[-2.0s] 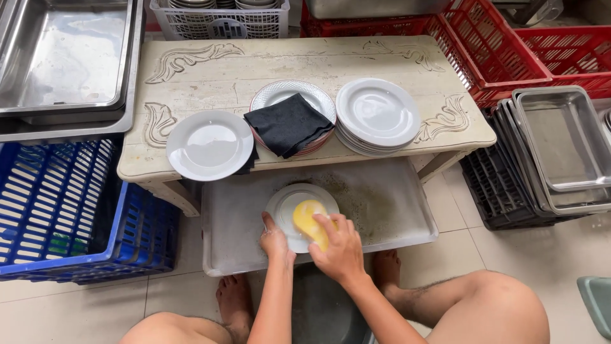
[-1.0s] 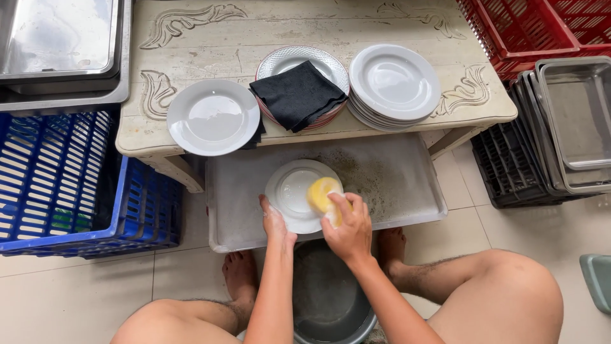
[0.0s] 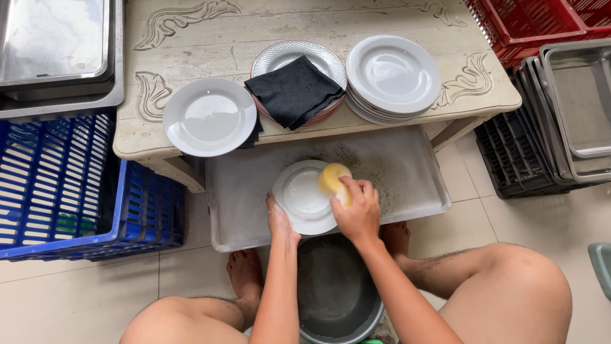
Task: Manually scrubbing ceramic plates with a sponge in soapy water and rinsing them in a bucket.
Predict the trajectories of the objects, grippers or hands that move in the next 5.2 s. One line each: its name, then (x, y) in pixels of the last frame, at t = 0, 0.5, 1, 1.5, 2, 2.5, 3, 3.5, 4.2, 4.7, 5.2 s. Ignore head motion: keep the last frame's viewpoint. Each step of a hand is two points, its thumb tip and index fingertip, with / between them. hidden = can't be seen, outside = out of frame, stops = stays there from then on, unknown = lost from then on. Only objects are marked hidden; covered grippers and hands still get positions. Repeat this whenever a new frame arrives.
small white plate with red rim: (308, 197) (328, 204) (323, 198) (326, 195) (319, 194) (321, 198) (314, 194) (310, 194) (298, 184) (297, 175) (290, 172)
yellow sponge: (336, 183) (305, 195) (363, 198) (350, 192) (307, 207) (328, 168) (331, 176) (315, 196) (358, 163) (366, 144) (366, 144)
left hand: (269, 189)/(285, 190) (282, 190)/(298, 192) (283, 186)/(297, 193) (303, 186)/(308, 191) (277, 190)/(294, 190) (286, 192)/(301, 178) (273, 188)/(291, 176) (279, 190)/(290, 182) (291, 190)/(282, 174) (290, 177)/(285, 159) (290, 179)/(286, 164)
right hand: (336, 200)/(341, 180) (308, 212)/(305, 194) (369, 187)/(361, 190) (334, 193)/(340, 187) (316, 229)/(310, 208) (326, 185)/(322, 165) (338, 196)/(331, 178) (324, 213)/(321, 203) (341, 179)/(341, 170) (337, 188)/(337, 196) (301, 176)/(291, 170)

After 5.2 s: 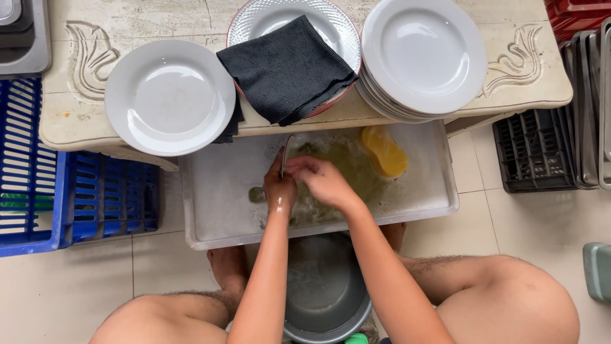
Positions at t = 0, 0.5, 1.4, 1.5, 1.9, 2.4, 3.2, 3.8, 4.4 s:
small white plate with red rim: (286, 161) (286, 165) (298, 171) (297, 171) (294, 172) (293, 177) (324, 168) (295, 172) (294, 176)
left hand: (285, 170)/(282, 150) (284, 163)/(281, 146) (283, 164)/(278, 153) (283, 166)/(278, 153) (281, 166)/(276, 154) (283, 167)/(279, 156) (269, 174)/(271, 178) (271, 168)/(281, 168) (286, 169)/(289, 163)
right hand: (299, 175)/(287, 164) (349, 177)/(334, 183) (340, 177)/(338, 183) (333, 171)/(320, 172) (333, 168)/(334, 156) (304, 181)/(292, 168) (346, 165)/(344, 167) (341, 179)/(342, 178) (312, 168)/(298, 162)

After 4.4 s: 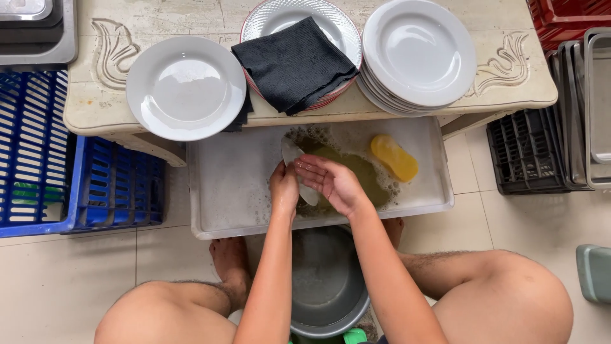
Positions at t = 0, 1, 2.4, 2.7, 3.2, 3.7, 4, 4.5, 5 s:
small white plate with red rim: (299, 171) (304, 174) (338, 160) (339, 170) (338, 174) (342, 170) (345, 167) (348, 159) (312, 158)
left hand: (292, 163)/(294, 158) (298, 167)/(298, 160) (320, 160)/(319, 149) (326, 177)/(317, 161) (330, 176)/(313, 156) (332, 184)/(305, 161) (341, 188)/(310, 161) (330, 186)/(344, 172) (306, 168)/(312, 176)
right hand: (317, 160)/(303, 156) (327, 162)/(311, 157) (357, 162)/(359, 155) (360, 170)/(368, 171) (358, 181)/(357, 183) (368, 182)/(379, 173) (369, 172)/(374, 171) (375, 144)/(377, 148) (345, 179)/(347, 179)

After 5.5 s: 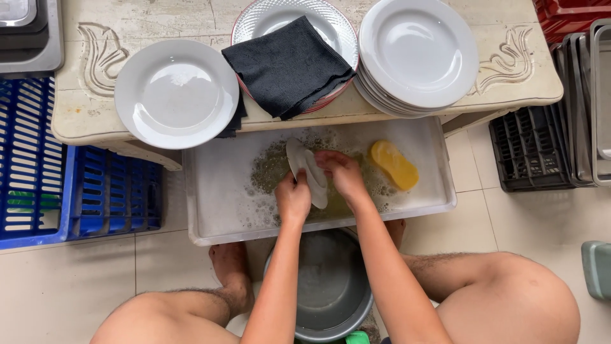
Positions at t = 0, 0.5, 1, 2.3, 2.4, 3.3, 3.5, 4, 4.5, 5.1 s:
small white plate with red rim: (306, 173) (305, 174) (307, 168) (328, 177) (327, 182) (343, 172) (345, 175) (346, 192) (333, 196) (308, 264)
left hand: (299, 171)/(307, 180) (299, 175)/(307, 179) (298, 166)/(305, 173) (309, 183)/(304, 162) (309, 184)/(304, 162) (312, 192)/(304, 170) (312, 195)/(298, 175) (317, 206)/(287, 189) (305, 205)/(301, 196) (292, 261)/(286, 251)
right hand: (324, 160)/(318, 154) (339, 172)/(326, 176) (327, 193)/(319, 164) (343, 179)/(347, 190) (332, 176)/(342, 187) (363, 171)/(363, 176) (367, 176)/(366, 184) (370, 198)/(370, 197) (356, 205)/(359, 197) (325, 265)/(333, 251)

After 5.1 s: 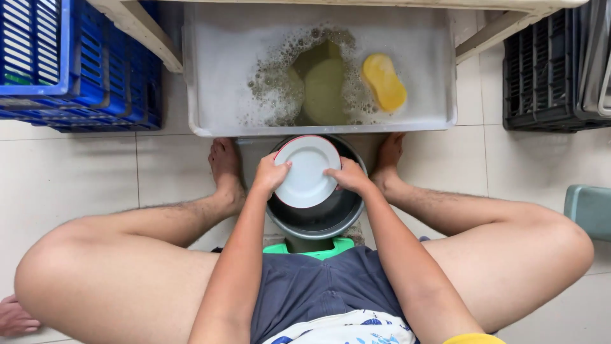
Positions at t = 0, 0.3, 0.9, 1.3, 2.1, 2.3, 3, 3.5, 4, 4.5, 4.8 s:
left hand: (291, 165)/(286, 157) (288, 171)/(286, 168) (294, 177)/(291, 175) (307, 153)/(287, 146) (301, 163)/(299, 166) (301, 157)/(304, 166) (298, 155)/(300, 165) (304, 155)/(307, 167) (303, 153)/(303, 161) stops
right hand: (323, 171)/(333, 164) (328, 172)/(329, 172) (301, 192)/(299, 188) (323, 173)/(317, 169) (331, 163)/(324, 167) (309, 157)/(303, 166) (330, 172)/(329, 181) (311, 162)/(307, 173) (327, 175)/(324, 180) (315, 156)/(308, 160) (334, 177)/(338, 174)

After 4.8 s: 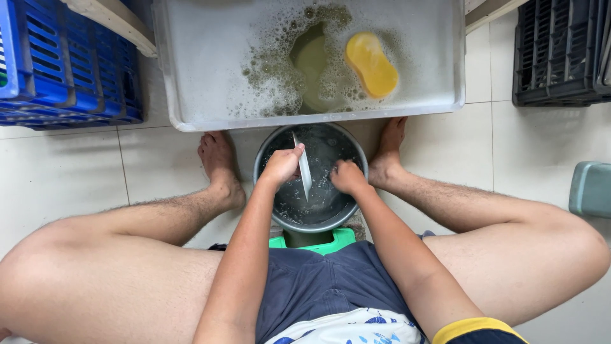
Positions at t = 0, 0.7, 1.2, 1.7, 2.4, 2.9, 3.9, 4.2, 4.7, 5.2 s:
small white plate with red rim: (303, 167) (302, 168) (302, 167) (304, 166) (305, 167) (304, 167) (310, 158) (316, 168) (309, 183) (315, 164)
left hand: (299, 145)/(300, 156) (296, 144)/(299, 155) (297, 145)/(298, 155) (300, 144)/(300, 154) (300, 144)/(306, 159) (301, 144)/(302, 155) (308, 145)/(309, 155) (306, 153)/(300, 136) (307, 161)/(302, 137) (305, 155)/(297, 138)
right hand: (334, 172)/(338, 168) (315, 151)/(307, 154) (326, 171)/(321, 177) (320, 161)/(317, 152) (308, 154)/(303, 158) (330, 181)/(330, 192) (308, 175)/(312, 150) (329, 162)/(332, 154) (329, 179)/(334, 169) (328, 152)/(327, 148)

